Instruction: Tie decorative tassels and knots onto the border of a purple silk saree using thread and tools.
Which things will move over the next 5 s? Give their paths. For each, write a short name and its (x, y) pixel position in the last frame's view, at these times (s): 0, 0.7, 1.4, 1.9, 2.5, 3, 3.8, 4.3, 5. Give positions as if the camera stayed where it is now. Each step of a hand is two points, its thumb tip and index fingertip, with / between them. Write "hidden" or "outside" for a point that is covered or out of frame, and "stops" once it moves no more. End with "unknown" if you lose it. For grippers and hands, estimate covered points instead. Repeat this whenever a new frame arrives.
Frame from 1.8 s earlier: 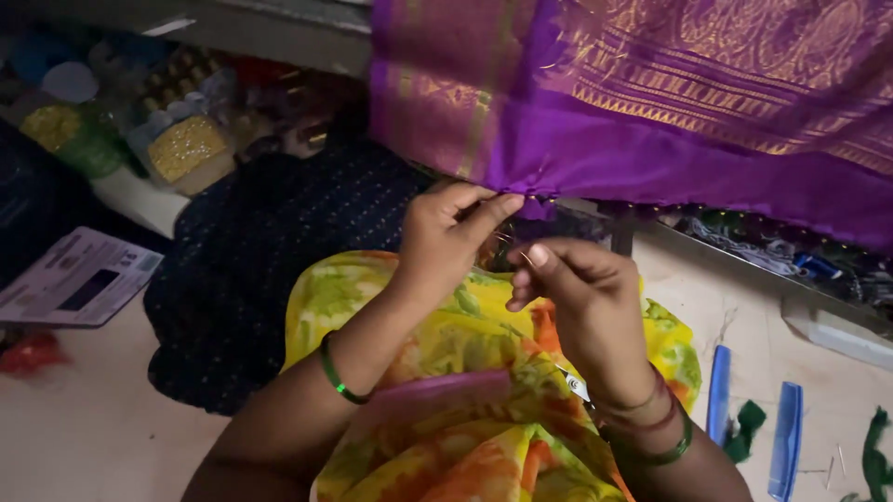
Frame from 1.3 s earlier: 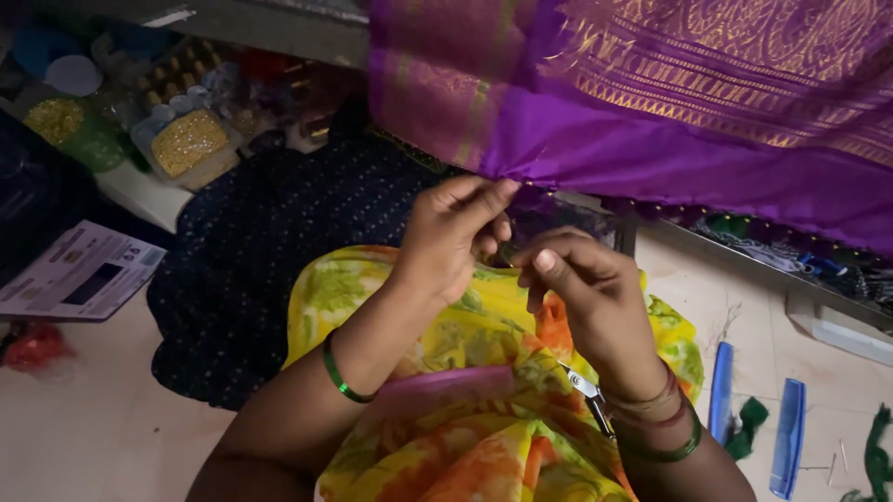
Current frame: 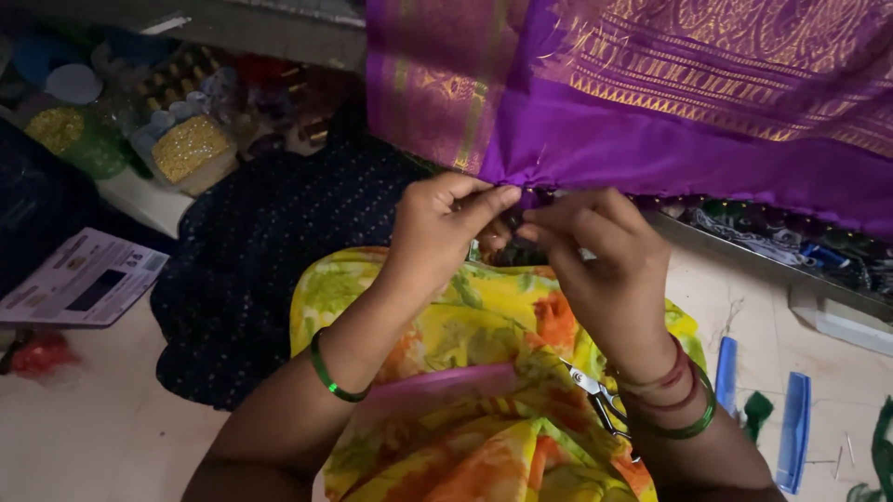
purple silk saree with gold border: (625, 95) (611, 94) (615, 98) (605, 94) (610, 98) (620, 101) (609, 101) (618, 105) (619, 108)
short gold thread: hidden (674, 279) (555, 257) (490, 245) (493, 257) (496, 266) (496, 230) (496, 205) (493, 243)
left hand: (510, 193)/(511, 204) (494, 188)/(495, 199) (501, 195)/(509, 209) (491, 185)/(489, 203) (496, 187)/(496, 199) (513, 195)/(511, 211) (503, 194)/(503, 208) (502, 204)/(506, 216) (510, 197)/(508, 210)
right hand: (536, 233)/(542, 218) (769, 208)/(745, 224) (511, 244)/(499, 224) (490, 265)/(500, 254) (592, 303)/(582, 301) (511, 275)/(507, 275) (745, 258)/(730, 249) (519, 290)/(500, 232) (516, 285)/(518, 246)

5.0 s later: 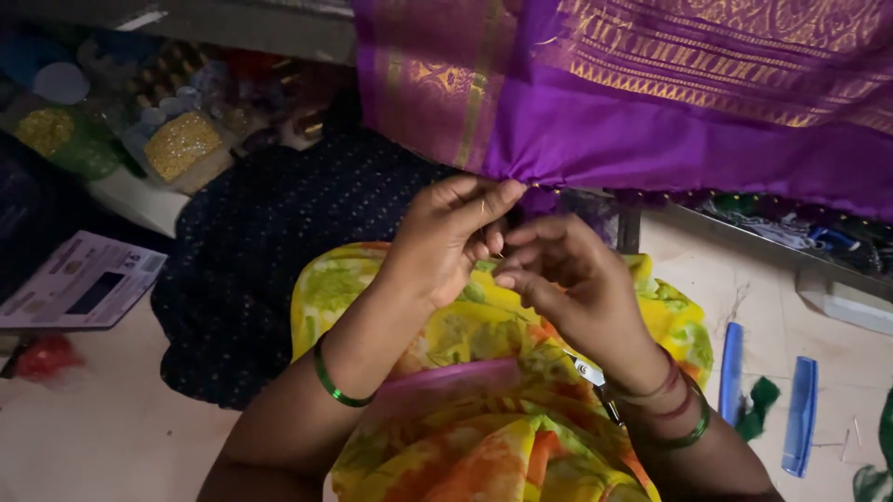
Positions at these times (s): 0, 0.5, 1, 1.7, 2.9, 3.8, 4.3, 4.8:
purple silk saree with gold border: (621, 95) (640, 74) (653, 55) (639, 67) (661, 66) (663, 66) (664, 56) (649, 64)
left hand: (508, 189)/(507, 202) (514, 212)/(502, 220) (485, 186)/(491, 180) (500, 187)/(505, 183) (478, 188)/(470, 181) (498, 186)/(483, 179) (508, 185)/(507, 179) (499, 181)/(492, 176)
right hand: (514, 280)/(517, 240) (564, 191)/(548, 181) (479, 159)/(463, 149) (512, 178)/(508, 154) (473, 144)/(471, 131) (514, 179)/(482, 153) (531, 164)/(523, 138) (532, 177)/(528, 173)

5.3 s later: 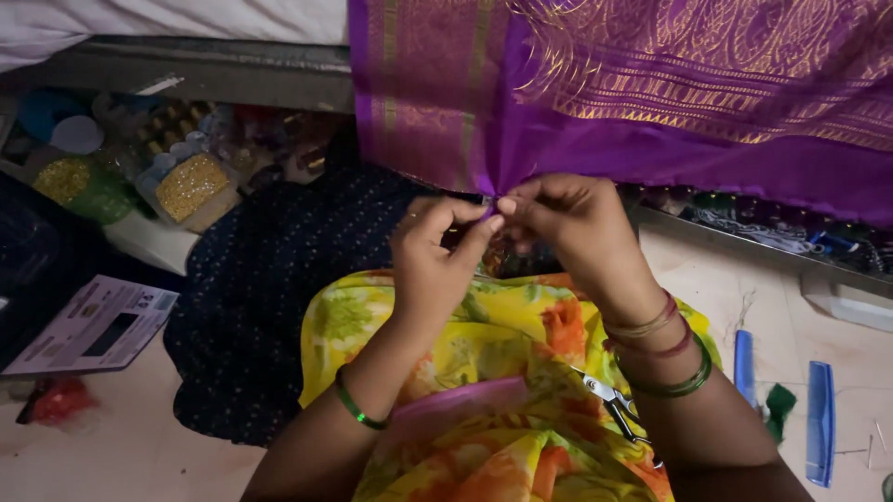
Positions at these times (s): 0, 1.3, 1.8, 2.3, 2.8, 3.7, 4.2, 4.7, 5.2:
left hand: (492, 219)/(477, 213) (479, 208)/(482, 196) (488, 226)/(483, 224) (499, 233)/(500, 221) (489, 224)/(483, 224) (500, 249)/(501, 239) (484, 234)/(498, 214) (463, 214)/(475, 199) (461, 188)/(447, 190)
right hand: (511, 205)/(503, 207) (506, 212)/(509, 210) (506, 214)/(507, 207) (534, 245)/(517, 230) (516, 225)/(498, 199) (521, 198)/(527, 189) (519, 224)/(518, 210) (533, 212)/(523, 199) (534, 220)/(503, 204)

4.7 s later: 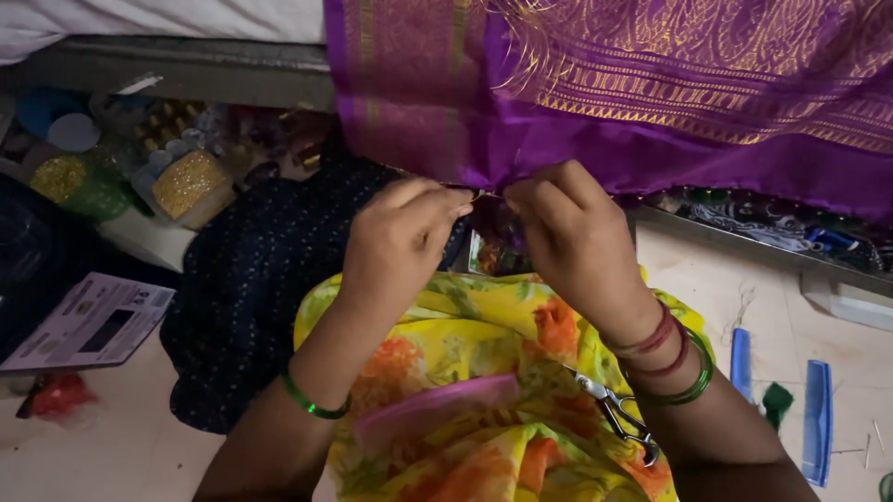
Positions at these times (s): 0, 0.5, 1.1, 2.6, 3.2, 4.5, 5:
purple silk saree with gold border: (607, 98) (602, 98) (592, 97) (613, 96) (600, 114) (627, 119) (591, 113)
black-handled scissors: (606, 399) (606, 399) (606, 399) (606, 399) hidden (635, 346) (563, 298)
short gold thread: (484, 195) (471, 198) hidden (503, 210) hidden hidden (460, 209)
left hand: (453, 209)/(464, 194) (451, 184)/(437, 186) (484, 204)/(486, 194) (476, 192)/(466, 199) (473, 243)/(472, 237) (461, 192)/(453, 195) (446, 212)/(437, 220)
right hand: (522, 207)/(511, 194) (524, 214)/(492, 199) (522, 216)/(508, 200) (537, 203)/(551, 201) (508, 276)/(499, 270) (646, 422)/(654, 409) (590, 365)/(602, 357)

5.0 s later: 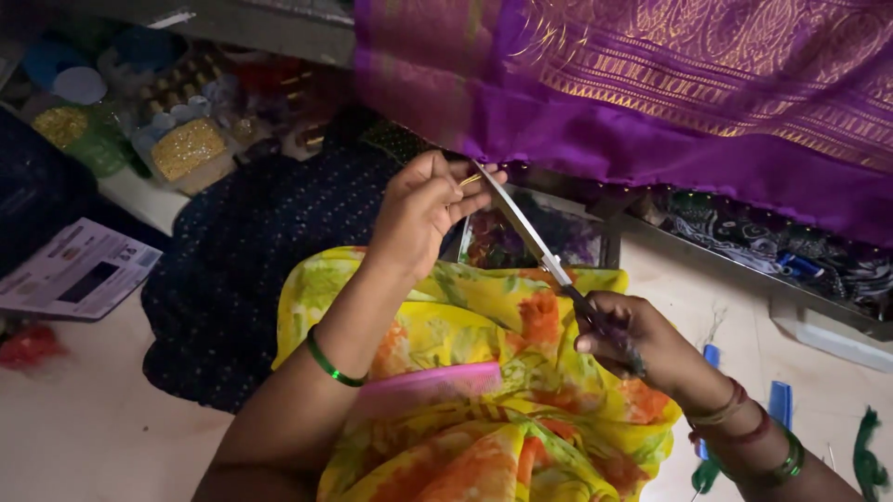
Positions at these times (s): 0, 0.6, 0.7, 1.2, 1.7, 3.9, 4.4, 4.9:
purple silk saree with gold border: (614, 91) (616, 75) (612, 74) (605, 66) (599, 69) outside stops
black-handled scissors: (561, 279) (634, 258) (628, 246) (593, 205) (585, 209) (562, 387) stops
left hand: (456, 182)/(447, 188) (488, 160)/(498, 164) (483, 163)/(498, 171) (477, 169)/(488, 175) (474, 173)/(486, 180) outside outside outside
right hand: (580, 347)/(591, 342) (642, 324)/(662, 287) (632, 308)/(657, 267) (608, 273)/(636, 231) (594, 277)/(634, 238) unknown

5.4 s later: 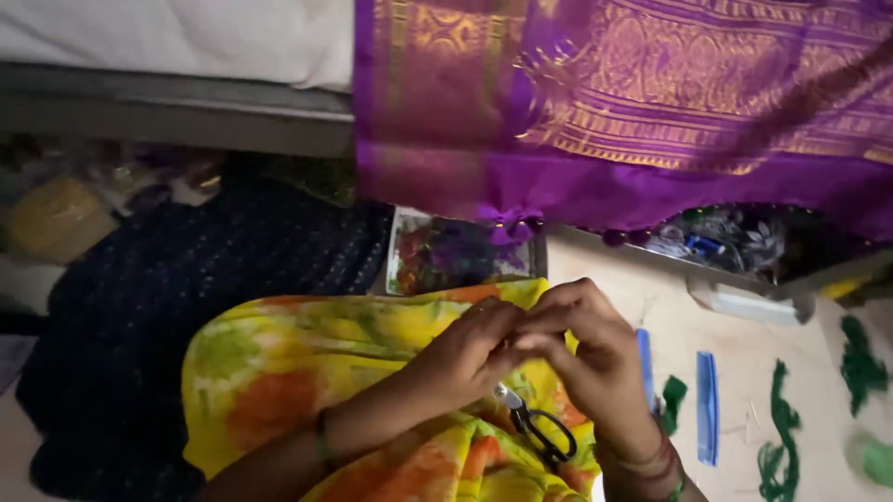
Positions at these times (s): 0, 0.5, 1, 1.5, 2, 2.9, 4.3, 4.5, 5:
purple silk saree with gold border: (621, 112) (586, 121) (608, 121) (599, 127) (597, 128) (608, 123) (609, 138) (605, 130) (598, 143)
left hand: (529, 371)/(532, 339) (483, 254)/(481, 221) (474, 232)/(475, 245) (468, 260)/(468, 245) (473, 276)/(475, 255) (489, 256)/(494, 253) (475, 269)/(480, 261) (472, 258)/(482, 271) (452, 259)/(447, 237)
right hand: (528, 338)/(529, 329) (649, 321)/(652, 315) (541, 317)/(538, 281) (499, 272)/(494, 282) (503, 273)/(497, 268) (574, 244)/(587, 227) (458, 393)/(476, 374) (519, 386)/(497, 325) (488, 243)/(478, 245)

